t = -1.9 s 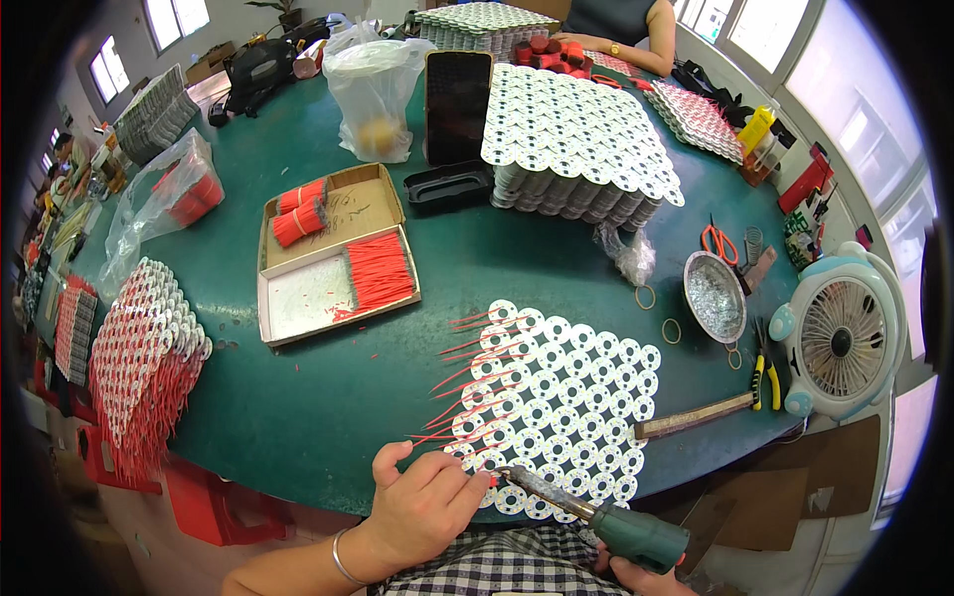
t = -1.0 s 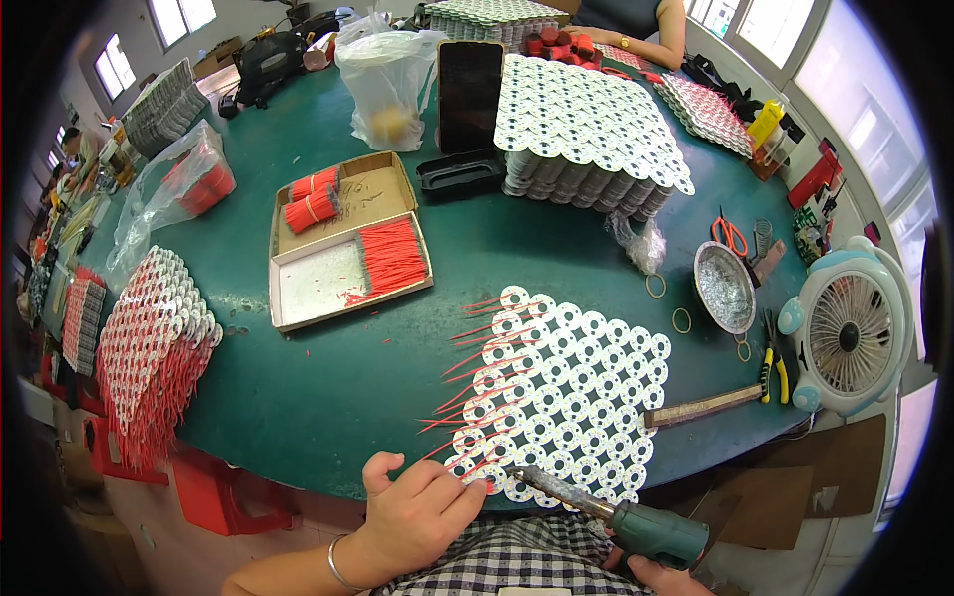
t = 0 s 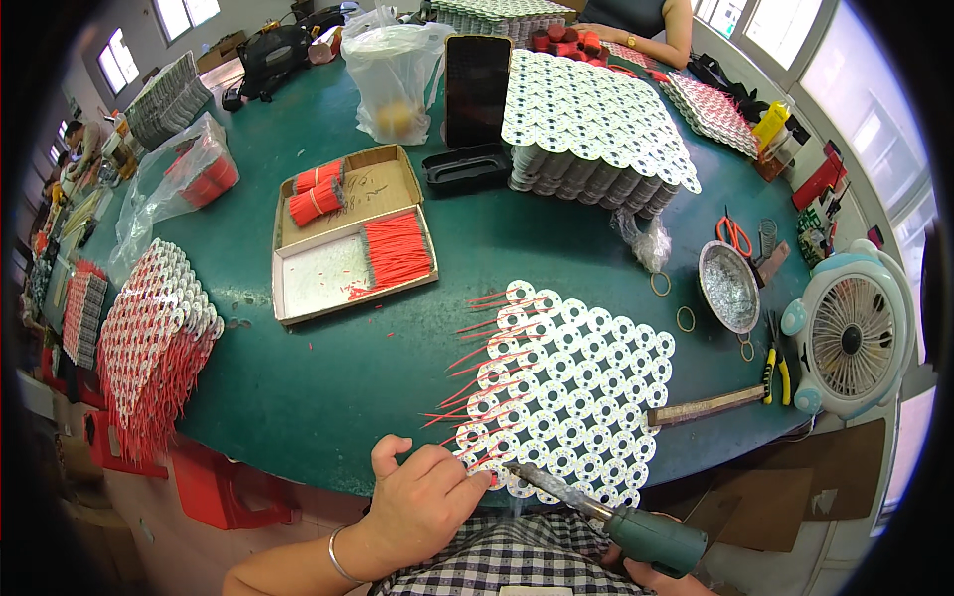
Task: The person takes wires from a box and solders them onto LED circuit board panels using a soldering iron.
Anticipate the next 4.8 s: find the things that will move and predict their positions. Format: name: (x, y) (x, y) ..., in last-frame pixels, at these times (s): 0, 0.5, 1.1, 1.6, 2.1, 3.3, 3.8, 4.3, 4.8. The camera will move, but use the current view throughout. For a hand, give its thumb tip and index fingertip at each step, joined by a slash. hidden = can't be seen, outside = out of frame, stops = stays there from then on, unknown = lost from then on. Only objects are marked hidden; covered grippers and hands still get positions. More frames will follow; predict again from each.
green soldering gun: (628, 527) (621, 529) (621, 531) (618, 531) (614, 535) (707, 347) (667, 377) (659, 371) (697, 360)
bunch of short red wires: (490, 478) (491, 484) (491, 491) (489, 492) (492, 490) (563, 323) (559, 330) (558, 331) (567, 334)
left hand: (471, 489)/(481, 482) (467, 490)/(477, 489) (471, 491)/(477, 486) (475, 497)/(479, 491) (476, 496)/(480, 490) (549, 335)/(555, 329) (545, 344)/(553, 331) (536, 343)/(553, 331) (549, 344)/(561, 334)
right hand: (603, 552)/(614, 515) (614, 563)/(623, 523) (620, 565)/(615, 537) (616, 563)/(612, 540) (606, 560)/(614, 533) (725, 391)/(707, 360) (679, 418)/(671, 384) (677, 413)/(671, 380) (706, 397)/(701, 386)

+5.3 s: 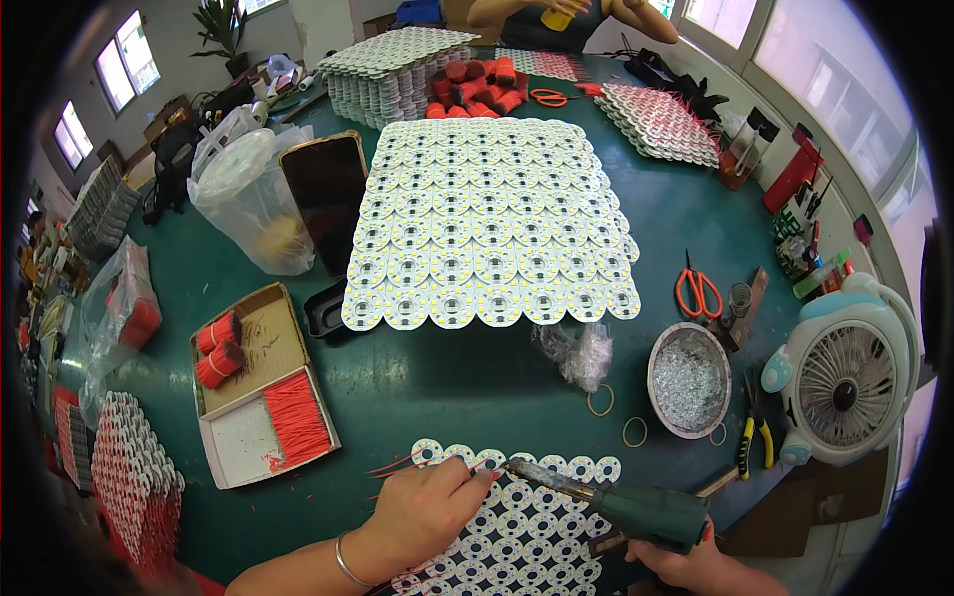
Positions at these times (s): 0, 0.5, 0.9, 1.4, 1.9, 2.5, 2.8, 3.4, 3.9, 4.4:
green soldering gun: (619, 504) (632, 504) (633, 518) (613, 525) (603, 534) (627, 536) (613, 541) (633, 539) (613, 556) (608, 553)
bunch of short red wires: (492, 475) (493, 476) (483, 496) (483, 499) (483, 499) (490, 506) (489, 502) (487, 503) (479, 521) (480, 518)
left hand: (475, 489)/(480, 485) (472, 490)/(482, 483) (459, 512)/(473, 505) (460, 511)/(476, 503) (462, 506)/(478, 498) (465, 522)/(481, 507) (468, 521)/(482, 507) (467, 519)/(480, 506) (460, 538)/(471, 529) (455, 536)/(468, 523)
right hand: (633, 537)/(629, 516) (635, 541)/(628, 521) (639, 555)/(631, 531) (624, 560)/(616, 526) (615, 563)/(618, 532) (626, 568)/(632, 534) (621, 576)/(626, 542) (624, 575)/(630, 542) (617, 585)/(620, 556) (612, 588)/(618, 551)

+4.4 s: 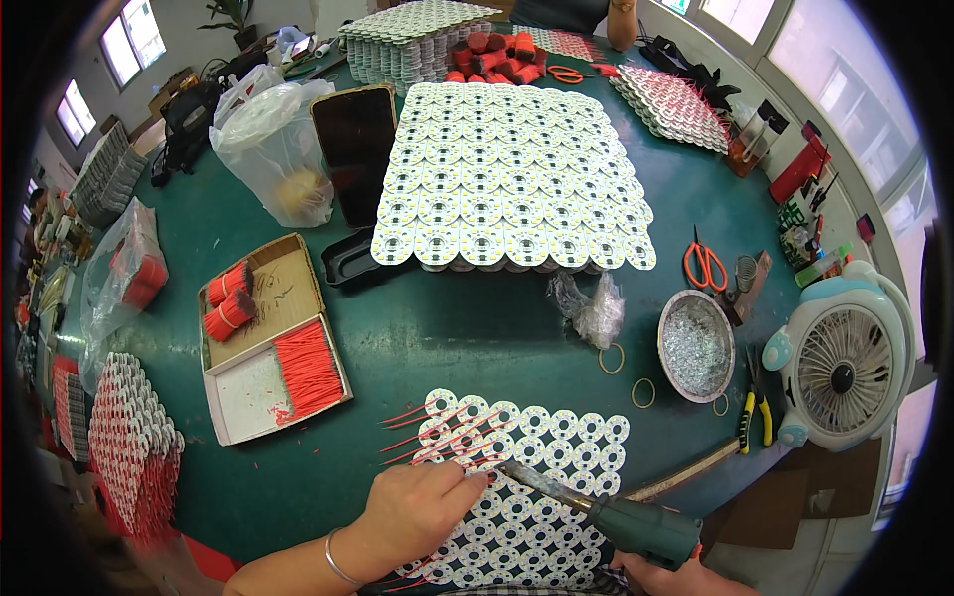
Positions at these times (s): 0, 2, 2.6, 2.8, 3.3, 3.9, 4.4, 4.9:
green soldering gun: (614, 517) (635, 526) (612, 542) (608, 542) (618, 547) (611, 551) (617, 551) (608, 560)
bunch of short red wires: (489, 477) (488, 484) (478, 502) (479, 501) (477, 499) (487, 511) (486, 510) (472, 518)
left hand: (463, 495)/(477, 481) (468, 504)/(480, 492) (458, 523)/(472, 511) (460, 521)/(471, 508) (462, 519)/(472, 508) (466, 529)/(479, 518) (467, 527)/(478, 519) (456, 543)/(469, 527)
right hand: (618, 555)/(624, 515) (620, 560)/(622, 542) (612, 575)/(616, 553) (611, 576)/(613, 555) (606, 578)/(613, 554) (613, 582)/(617, 560) (611, 582)/(615, 558) (610, 586)/(612, 566)

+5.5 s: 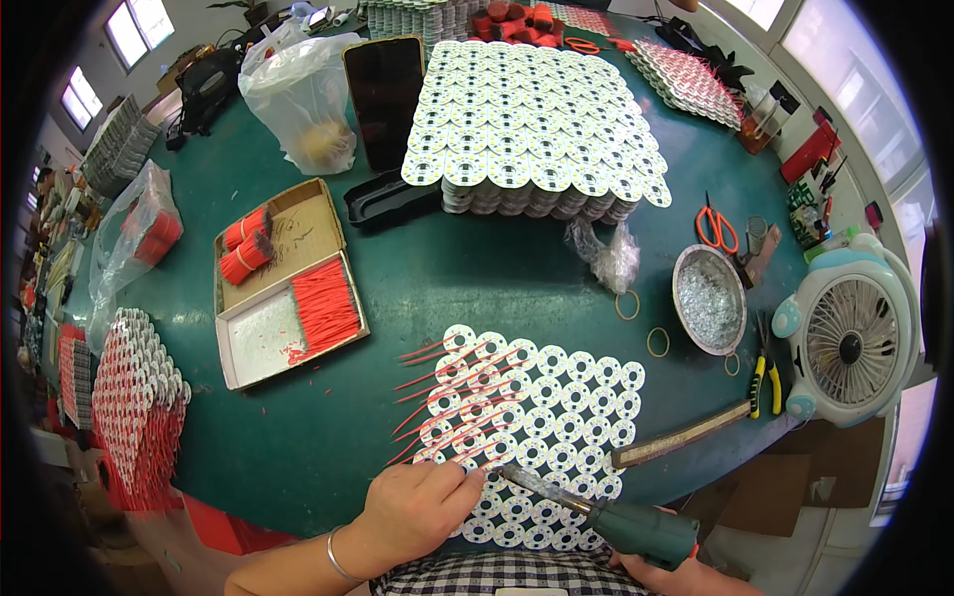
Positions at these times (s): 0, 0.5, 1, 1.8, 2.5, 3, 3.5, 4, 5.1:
green soldering gun: (613, 521) (640, 518) (622, 529) (642, 514) (679, 463) (689, 449) (687, 472) (633, 537) (636, 530)
bunch of short red wires: (481, 469) (478, 474) (486, 476) (483, 477) hidden hidden hidden (480, 499) (477, 495)
left hand: (466, 492)/(476, 481) (464, 503)/(477, 486) (470, 504)/(484, 484) (474, 501)/(481, 483) (396, 419)/(398, 377) (502, 414)/(494, 407) (493, 419)/(490, 413) (468, 515)/(474, 509) (466, 515)/(475, 507)
right hand: (617, 551)/(620, 522) (625, 552)/(627, 521) (621, 557)/(627, 525) (638, 552)/(628, 530) (676, 507)/(669, 474) (689, 488)/(677, 457) (688, 519)/(683, 473) (621, 571)/(618, 534) (626, 566)/(618, 539)

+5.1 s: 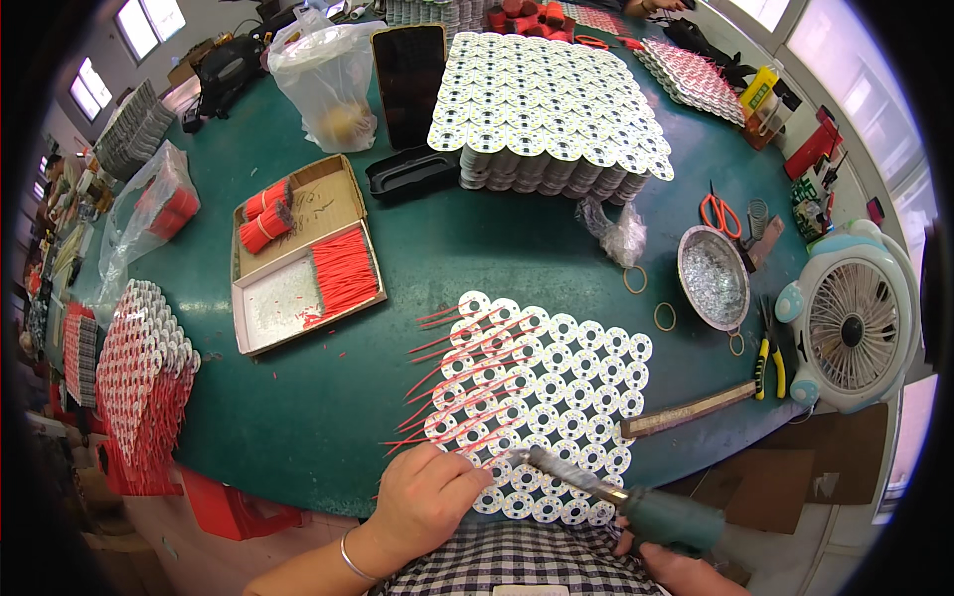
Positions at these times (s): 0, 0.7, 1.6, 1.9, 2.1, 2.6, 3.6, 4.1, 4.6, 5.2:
green soldering gun: (644, 510) (637, 520) (619, 520) (630, 519) (622, 519) (633, 510) (662, 418) stops
bunch of short red wires: hidden hidden hidden hidden hidden hidden (361, 249) (361, 252) (356, 238) (349, 334)
right hand: (634, 545)/(626, 520) (637, 557)/(639, 532) (623, 557)/(630, 523) (626, 558)/(630, 528) (625, 557)/(628, 527) (640, 551)/(641, 508) (662, 465)/(647, 420) stops

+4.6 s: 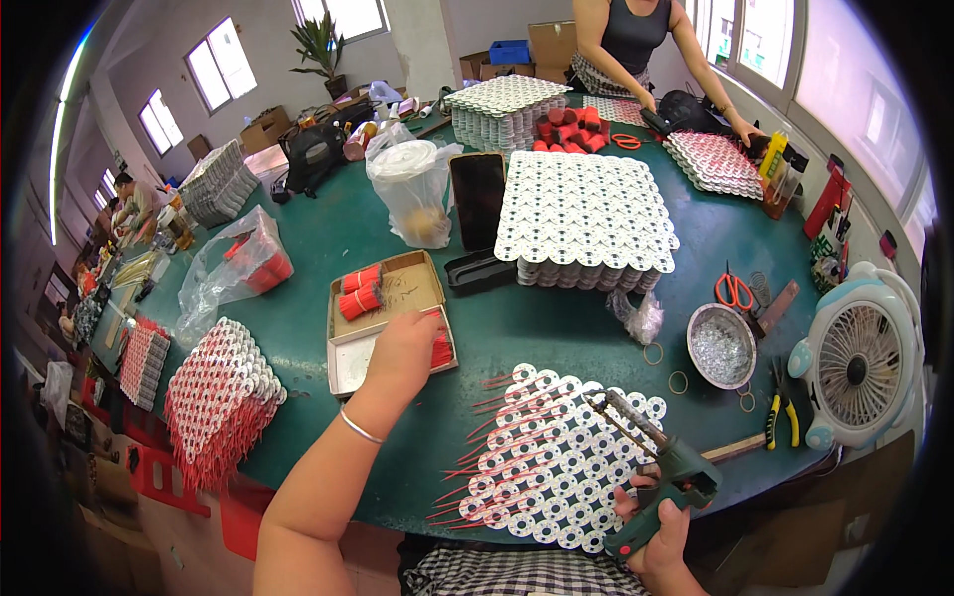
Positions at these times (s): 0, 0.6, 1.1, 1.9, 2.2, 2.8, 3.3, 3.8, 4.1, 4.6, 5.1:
green soldering gun: (675, 463) (678, 462) (638, 489) (577, 531) (625, 522) (665, 548) (656, 560) (626, 575) (622, 575) (654, 569) (640, 574)
bunch of short red wires: (435, 316) (425, 387) (549, 542) (557, 557) (579, 546) (497, 554) (519, 531) (519, 531) (519, 531) (519, 529) (522, 538)
left hand: (431, 337)/(441, 325) (432, 400)/(440, 390) (545, 549)/(548, 550) (559, 563)/(570, 561) (577, 553)/(589, 549) (488, 551)/(503, 546) (500, 541)/(507, 531) (501, 537)/(508, 529) (502, 537)/(508, 530) (500, 537)/(507, 529) (508, 546)/(513, 540)
right hand: (670, 500)/(659, 469) (672, 501)/(663, 468) (625, 544)/(619, 498) (579, 576)/(577, 546) (619, 572)/(606, 518) (653, 589)/(639, 559) (637, 587)/(644, 559) outside/(619, 562) outside/(623, 563) outside/(639, 565) outside/(642, 574)

